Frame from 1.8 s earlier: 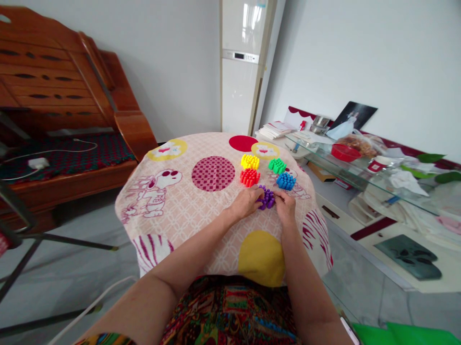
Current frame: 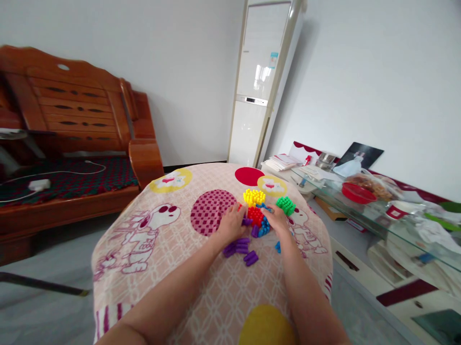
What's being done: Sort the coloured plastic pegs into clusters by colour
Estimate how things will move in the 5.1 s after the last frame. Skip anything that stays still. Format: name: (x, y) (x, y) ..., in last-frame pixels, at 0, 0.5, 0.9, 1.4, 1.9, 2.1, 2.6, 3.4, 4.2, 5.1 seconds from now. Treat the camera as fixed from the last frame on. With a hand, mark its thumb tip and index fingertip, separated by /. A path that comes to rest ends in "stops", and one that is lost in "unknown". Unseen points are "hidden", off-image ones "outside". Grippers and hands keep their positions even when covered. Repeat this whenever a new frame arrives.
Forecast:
bunch of purple pegs: (241, 247) (232, 248) (232, 248) (232, 248) (232, 248) (221, 254) (194, 268) (192, 269) (193, 272) hidden
bunch of red pegs: (254, 217) (222, 216) (221, 217) (217, 219) (222, 218) (222, 218) hidden hidden hidden hidden
bunch of yellow pegs: (254, 197) (254, 197) (254, 197) (238, 214) (251, 212) (250, 214) hidden hidden hidden hidden
bunch of green pegs: (286, 205) (277, 205) (272, 207) (268, 203) (268, 203) (266, 207) (240, 212) (243, 225) hidden hidden
left hand: (244, 225)/(247, 213) (205, 203)/(208, 198) (214, 199)/(216, 206) (220, 198)/(223, 197) (260, 228)/(264, 217) (265, 264)/(268, 243) (214, 237)/(223, 234) (191, 241)/(188, 215) (202, 250)/(195, 220) (207, 201)/(214, 191)
right hand: (262, 209)/(264, 208) (274, 194)/(276, 191) (265, 191)/(267, 196) (238, 211)/(234, 207) (276, 202)/(274, 202) (275, 203)/(276, 203) (239, 223)/(234, 221) (264, 242)/(260, 220) (254, 204)/(251, 198) (237, 208)/(235, 211)

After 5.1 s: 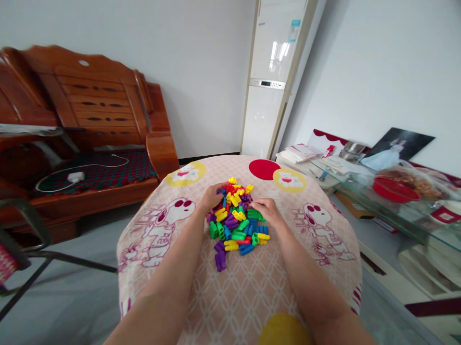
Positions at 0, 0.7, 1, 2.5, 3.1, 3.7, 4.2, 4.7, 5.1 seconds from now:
yellow plastic peg: hidden hidden hidden hidden hidden (257, 183) (257, 189) (257, 198) (259, 200)
left hand: (221, 196)/(228, 185) (224, 183)/(227, 180) (232, 191)/(236, 189) (221, 189)/(223, 188) (239, 189)/(243, 187) (253, 191)/(257, 191) (256, 191)/(255, 194) (255, 202)/(256, 196) (257, 201)/(262, 191)
right hand: (252, 204)/(249, 207) (248, 202)/(244, 194) (244, 206)/(240, 207) (301, 201)/(297, 195) (295, 191)/(297, 184) (267, 188)/(262, 188) (262, 193)/(262, 194) (260, 196)/(256, 196) (263, 201)/(263, 200)

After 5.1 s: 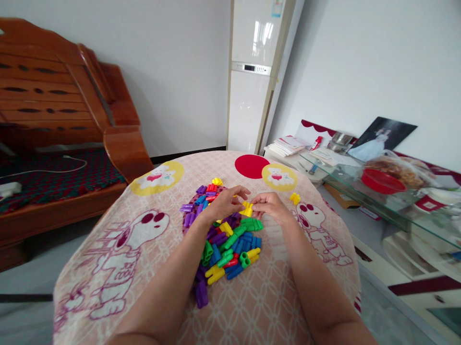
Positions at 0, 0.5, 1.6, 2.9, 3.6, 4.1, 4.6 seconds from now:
yellow plastic peg: (246, 209) (292, 198) (293, 200) (293, 200) (293, 200) hidden hidden
yellow plastic peg: (217, 181) (217, 181) (218, 180) (243, 210) (249, 206) (288, 198) (288, 200)
left hand: (244, 208)/(250, 195) (233, 195)/(235, 188) (220, 185)/(221, 177) (243, 214)/(246, 208) (243, 209)/(248, 201) (232, 193)/(234, 189) (207, 193)/(208, 189)
right hand: (252, 207)/(251, 205) (297, 198)/(295, 196) (264, 203)/(263, 205) (245, 213)/(247, 213) (253, 204)/(255, 204) (295, 197)/(292, 197) (280, 193)/(279, 194)

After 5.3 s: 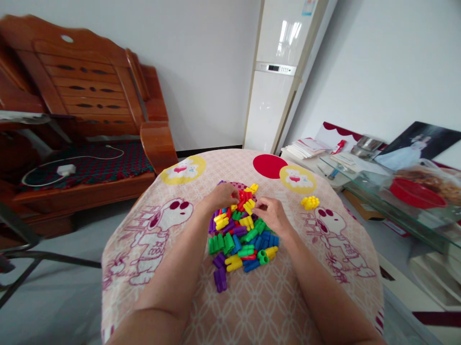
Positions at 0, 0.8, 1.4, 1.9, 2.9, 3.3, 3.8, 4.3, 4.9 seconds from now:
yellow plastic peg: (249, 206) (279, 201) (309, 197) (320, 211) (316, 208) (316, 208) (316, 208) hidden hidden
yellow plastic peg: hidden hidden (233, 205) (233, 205) (233, 205) (235, 204) (262, 209) (272, 203) (308, 190)
left hand: (236, 201)/(239, 203) (253, 198)/(259, 194) (229, 193)/(234, 191) (234, 194)/(236, 193) (224, 191)/(230, 190) (232, 208)/(235, 203) (262, 205)/(261, 204) (265, 197)/(265, 195) (249, 185)/(248, 184)
right hand: (252, 209)/(254, 212) (285, 200)/(282, 201) (314, 196)/(314, 197) (321, 200)/(322, 205) (325, 197)/(321, 198) (321, 194)/(317, 194) (267, 201)/(263, 193) (275, 202)/(272, 198) (314, 189)/(306, 187)

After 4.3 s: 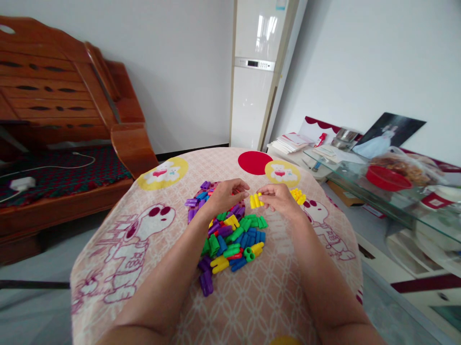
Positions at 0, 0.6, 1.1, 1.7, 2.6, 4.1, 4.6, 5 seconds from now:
yellow plastic peg: (256, 200) (292, 184) (294, 190) hidden hidden hidden hidden hidden
yellow plastic peg: hidden (236, 187) (236, 187) (231, 190) (282, 207) (301, 204) stops
left hand: (248, 195)/(248, 192) (231, 184)/(231, 183) (228, 183)/(228, 183) (212, 176)/(212, 173) (209, 173)/(211, 171) unknown
right hand: (259, 198)/(256, 195) (297, 182)/(290, 181) (296, 185)/(290, 188) (226, 191)/(224, 192) (284, 207)/(280, 203) (303, 209)/(302, 204) (301, 210)/(300, 204) (300, 212)/(303, 205)

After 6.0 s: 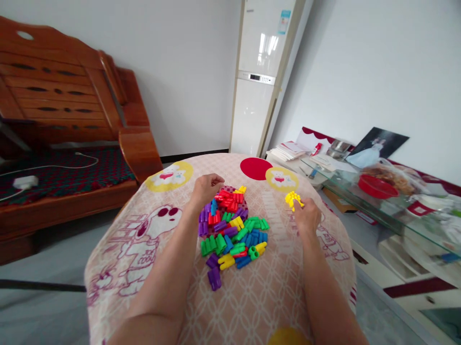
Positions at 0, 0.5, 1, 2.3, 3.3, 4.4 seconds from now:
yellow plastic peg: (236, 223) (236, 223) (236, 223) (236, 223) (249, 204) (287, 200)
left hand: (222, 185)/(224, 183) (240, 198)/(242, 191) (240, 203)/(243, 200) (242, 215)/(243, 211) (248, 203)/(248, 201) (235, 191)/(237, 189)
right hand: (294, 201)/(298, 202) (266, 208)/(264, 211) (266, 208)/(263, 211) (286, 202)/(284, 201) (257, 207)/(254, 208) (287, 202)/(290, 200)

